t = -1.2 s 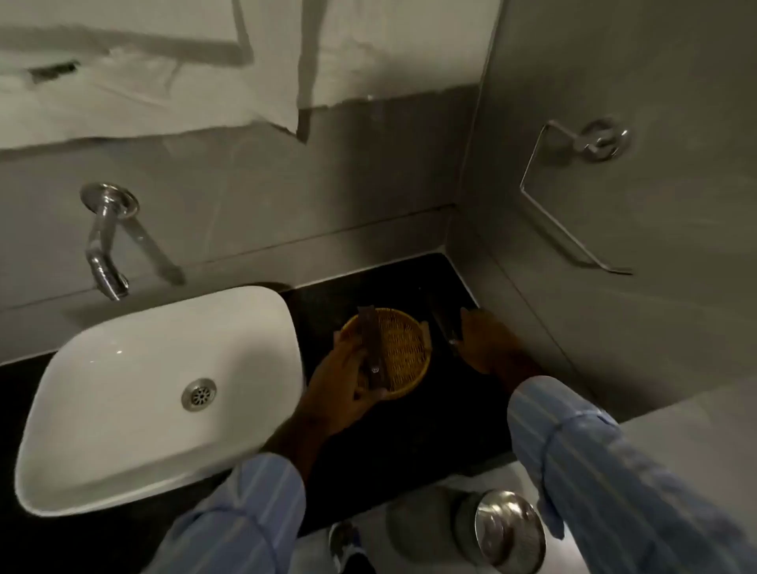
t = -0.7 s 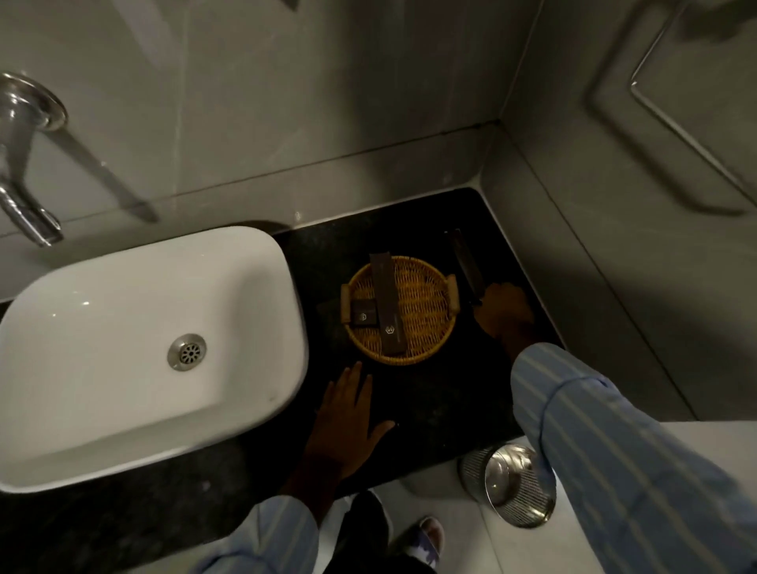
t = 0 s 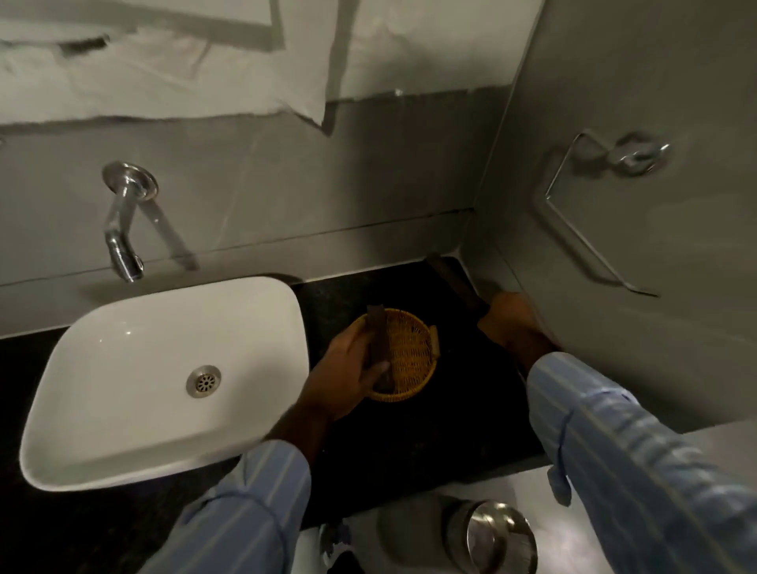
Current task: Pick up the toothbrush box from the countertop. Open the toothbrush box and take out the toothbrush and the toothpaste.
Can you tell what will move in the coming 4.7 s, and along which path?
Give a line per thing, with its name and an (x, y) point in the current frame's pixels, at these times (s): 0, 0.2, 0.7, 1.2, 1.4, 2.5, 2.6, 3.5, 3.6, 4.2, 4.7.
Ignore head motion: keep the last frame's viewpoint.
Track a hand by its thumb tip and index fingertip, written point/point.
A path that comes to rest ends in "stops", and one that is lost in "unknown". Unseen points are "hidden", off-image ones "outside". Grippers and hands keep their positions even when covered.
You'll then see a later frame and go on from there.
long dark brown toothbrush box: (459, 288) (449, 260) (448, 213) (449, 212) (452, 219) (473, 167) (472, 139) (498, 144) (503, 148) (642, 90) (518, 361)
white toothbrush: hidden hidden hidden hidden hidden hidden hidden hidden hidden (405, 217) (458, 355)
small red and blue toothpaste tube: hidden hidden hidden hidden hidden hidden hidden hidden hidden (390, 254) (455, 378)
left hand: (386, 363)/(379, 328) (391, 276)/(371, 253) (382, 172)/(394, 179) (385, 171)/(389, 175) (380, 165)/(392, 181) (369, 208)/(390, 210) (368, 201)/(394, 207) (440, 228)/(440, 235) (437, 224)/(438, 232) (381, 257)/(383, 262) (449, 385)/(454, 395)
right hand: (485, 319)/(496, 314) (483, 294)/(493, 285) (496, 262)/(490, 244) (500, 251)/(498, 233) (498, 266)/(494, 235) (464, 170)/(460, 167) (465, 148)/(459, 150) (475, 164)/(477, 173) (464, 177)/(471, 180) (582, 129)/(575, 134) (511, 377)/(499, 377)

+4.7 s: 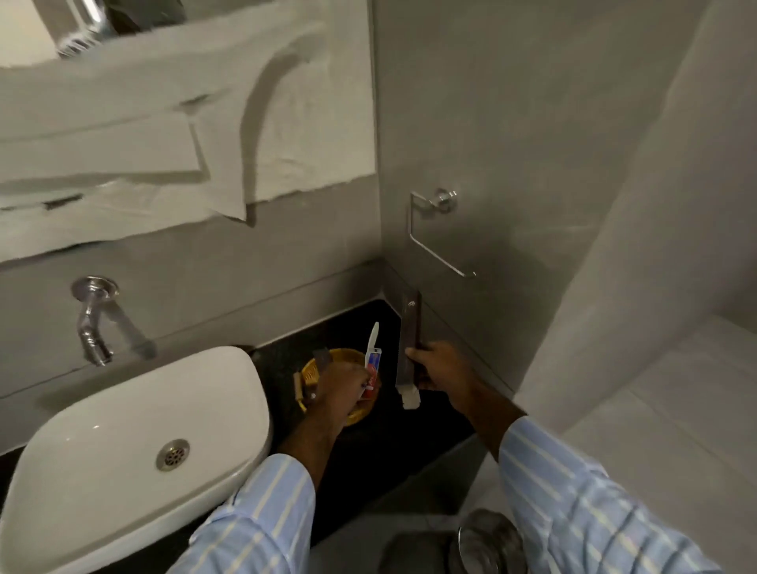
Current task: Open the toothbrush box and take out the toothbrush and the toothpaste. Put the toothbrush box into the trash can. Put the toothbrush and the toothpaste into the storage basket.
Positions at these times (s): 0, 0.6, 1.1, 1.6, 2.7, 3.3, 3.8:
long dark brown toothbrush box: (409, 343) (504, 503) (520, 547) (505, 523) hidden hidden hidden
white toothbrush: (370, 352) (467, 476) (473, 502) (478, 481) (372, 350) (358, 356) (356, 358)
small red and blue toothpaste tube: (373, 369) (463, 504) (468, 524) (472, 499) (335, 348) (339, 359) (339, 358)
left hand: (369, 375)/(374, 382) (464, 500)/(464, 510) (467, 521)/(465, 526) (469, 497)/(462, 498) (340, 341)/(334, 337) (344, 352)/(339, 344) (341, 350)/(339, 345)
right hand: (410, 357)/(404, 361) (507, 516)/(504, 521) (524, 549)/(517, 557) (516, 493)/(516, 492) (370, 347)/(371, 349) (359, 347)/(364, 353) (356, 354)/(355, 352)

